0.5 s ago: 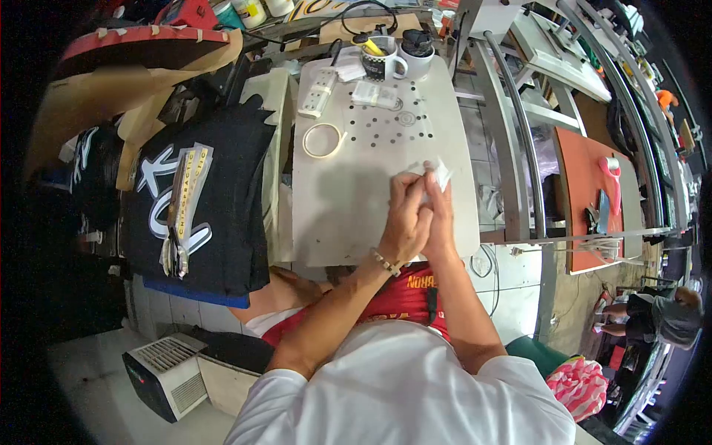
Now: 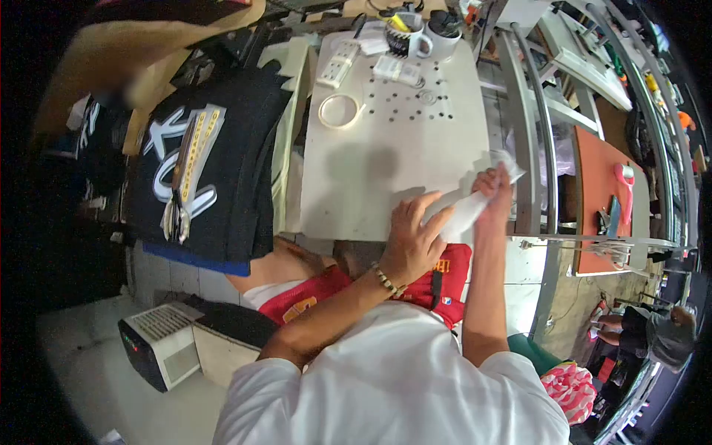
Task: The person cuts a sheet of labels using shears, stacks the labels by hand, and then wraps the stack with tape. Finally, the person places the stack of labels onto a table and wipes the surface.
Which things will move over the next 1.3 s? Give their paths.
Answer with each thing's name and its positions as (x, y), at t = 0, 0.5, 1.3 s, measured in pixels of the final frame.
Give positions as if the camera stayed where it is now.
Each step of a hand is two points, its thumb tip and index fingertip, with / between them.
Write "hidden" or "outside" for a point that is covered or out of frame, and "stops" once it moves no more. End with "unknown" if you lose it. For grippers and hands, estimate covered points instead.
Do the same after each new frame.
crumpled white translucent sheet: (479, 198) (428, 208) (445, 211)
left hand: (444, 232)/(449, 203) (441, 229)/(428, 198) (450, 229)/(443, 214)
right hand: (503, 163)/(495, 171) (451, 209)/(430, 206) (461, 208)/(437, 206)

